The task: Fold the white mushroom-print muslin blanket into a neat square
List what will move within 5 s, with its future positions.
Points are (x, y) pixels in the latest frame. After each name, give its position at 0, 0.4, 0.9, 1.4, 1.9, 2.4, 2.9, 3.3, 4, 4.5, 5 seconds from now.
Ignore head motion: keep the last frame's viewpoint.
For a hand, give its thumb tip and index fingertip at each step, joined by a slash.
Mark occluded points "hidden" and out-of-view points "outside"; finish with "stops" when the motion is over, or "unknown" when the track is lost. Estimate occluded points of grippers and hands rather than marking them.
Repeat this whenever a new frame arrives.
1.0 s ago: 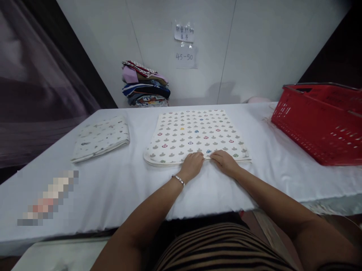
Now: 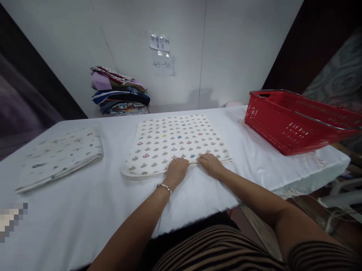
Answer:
left hand: (187, 164)/(188, 165) (187, 163)/(187, 165) (187, 163)/(187, 164) (187, 164)/(188, 165) (186, 165)/(187, 166) (187, 166)/(188, 168) (190, 165)/(191, 164) (189, 163)/(194, 164) (194, 162)/(195, 164) (192, 163)/(195, 165) (196, 166)/(196, 166)
right hand: (200, 163)/(196, 162) (214, 160)/(209, 158) (220, 159)/(215, 159) (221, 159)/(218, 160) (222, 161)/(217, 160) (220, 163)/(217, 162) (218, 162)/(215, 161) (215, 160)/(212, 162) (211, 162)/(208, 163) stops

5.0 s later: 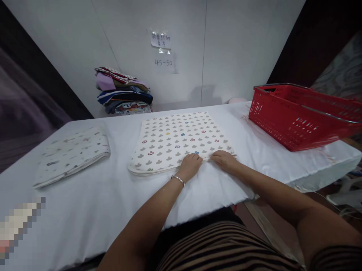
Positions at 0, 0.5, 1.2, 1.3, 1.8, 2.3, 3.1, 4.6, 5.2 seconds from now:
white mushroom-print muslin blanket: (179, 138) (178, 139) (177, 140) (177, 140) (177, 140) (185, 142) (187, 147) stops
left hand: (199, 163)/(199, 163) (198, 161)/(201, 162) (196, 163)/(200, 163) (196, 163)/(200, 163) (195, 163)/(200, 162) (206, 171)/(209, 170) (145, 178)/(146, 175) (139, 180)/(137, 180) (139, 180)/(138, 181)
right hand: (214, 159)/(210, 160) (217, 159)/(211, 158) (231, 152)/(235, 156) (231, 152)/(236, 157) (229, 155)/(238, 157) (240, 158)/(247, 161) (206, 168)/(204, 170) (145, 179)/(144, 179) (145, 174)/(145, 177)

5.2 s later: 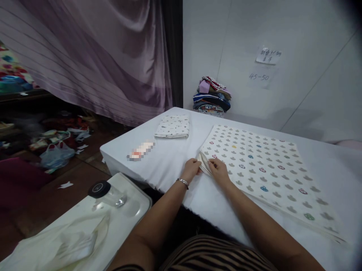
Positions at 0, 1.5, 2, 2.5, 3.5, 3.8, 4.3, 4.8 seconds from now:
white mushroom-print muslin blanket: (255, 163) (253, 161) (251, 158) (251, 156) (247, 153) (247, 154) (243, 151) (243, 152)
left hand: (201, 163)/(200, 164) (200, 166)/(199, 165) (201, 161)/(199, 165) (202, 152)/(200, 153) (199, 152)/(198, 153) (199, 152)/(199, 153) (200, 152)/(200, 152) (200, 150)/(201, 150)
right hand: (209, 162)/(207, 164) (211, 157)/(209, 158) (204, 152)/(204, 154) (214, 149)/(211, 149) (213, 143)/(212, 143) (213, 142)/(212, 142) (201, 151)/(202, 152) (201, 154)/(202, 152)

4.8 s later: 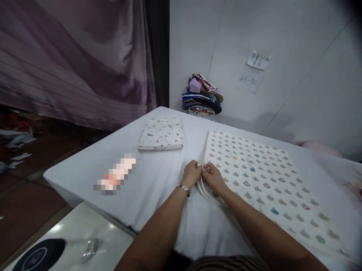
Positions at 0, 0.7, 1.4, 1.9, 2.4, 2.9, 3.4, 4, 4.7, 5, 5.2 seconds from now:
white mushroom-print muslin blanket: (253, 172) (251, 172) (250, 167) (246, 164) (244, 163) (246, 165) (252, 171) (259, 177) (265, 182) (263, 182) (262, 180)
left hand: (200, 166)/(200, 167) (199, 167)/(199, 166) (197, 170)/(198, 166) (197, 170)/(198, 166) (196, 168)/(196, 163) (195, 167)/(194, 163) (197, 165)/(195, 160) (198, 168)/(194, 162) stops
right hand: (203, 173)/(203, 170) (227, 165)/(223, 165) (215, 145)/(213, 142) (212, 134)/(210, 130) (211, 130)/(209, 129) (210, 156)/(208, 149) (274, 234)/(265, 213) (336, 261)/(322, 243) (230, 198)/(221, 194) (219, 195)/(212, 200) (208, 189)/(200, 189)

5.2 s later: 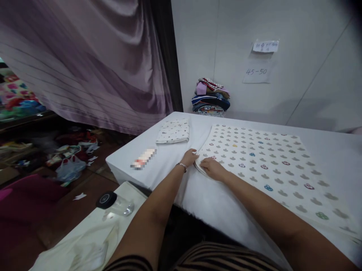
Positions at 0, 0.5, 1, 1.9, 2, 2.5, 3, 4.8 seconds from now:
white mushroom-print muslin blanket: (257, 160) (258, 161) (258, 161) (259, 162) (259, 163) (258, 162) (248, 155) (246, 156)
left hand: (199, 157)/(197, 152) (200, 157)/(196, 152) (199, 163)/(198, 163) (198, 168)/(199, 168) (198, 168)/(198, 168) (199, 167)/(198, 168) (199, 164)/(196, 166) (197, 163)/(195, 165)
right hand: (206, 168)/(199, 169) (209, 178)/(207, 178) (204, 170)/(202, 169) (202, 171)/(202, 173) (202, 171)/(202, 174) (201, 175)/(199, 175) (298, 214)/(286, 205) (342, 217)/(352, 234)

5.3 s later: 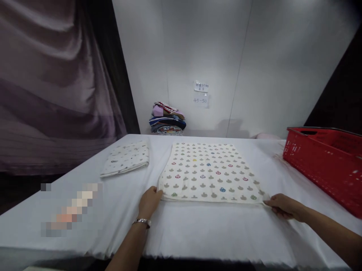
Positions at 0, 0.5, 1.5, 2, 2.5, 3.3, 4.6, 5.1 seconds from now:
white mushroom-print muslin blanket: (207, 169) (213, 171) (213, 171) (213, 171) (213, 170) (213, 173) (210, 171) (209, 170)
left hand: (160, 191)/(159, 195) (164, 194)/(163, 197) (204, 207)/(203, 207) (202, 201)/(203, 203) (210, 205)/(210, 207) (213, 204)/(212, 207) (207, 194)/(207, 193) (205, 191)/(206, 189)
right hand: (263, 202)/(275, 209) (278, 199)/(280, 201) (237, 208)/(232, 206) (235, 203)/(230, 203) (235, 204)/(230, 203) (231, 202)/(227, 200) (238, 185)/(233, 184) (242, 186)/(237, 185)

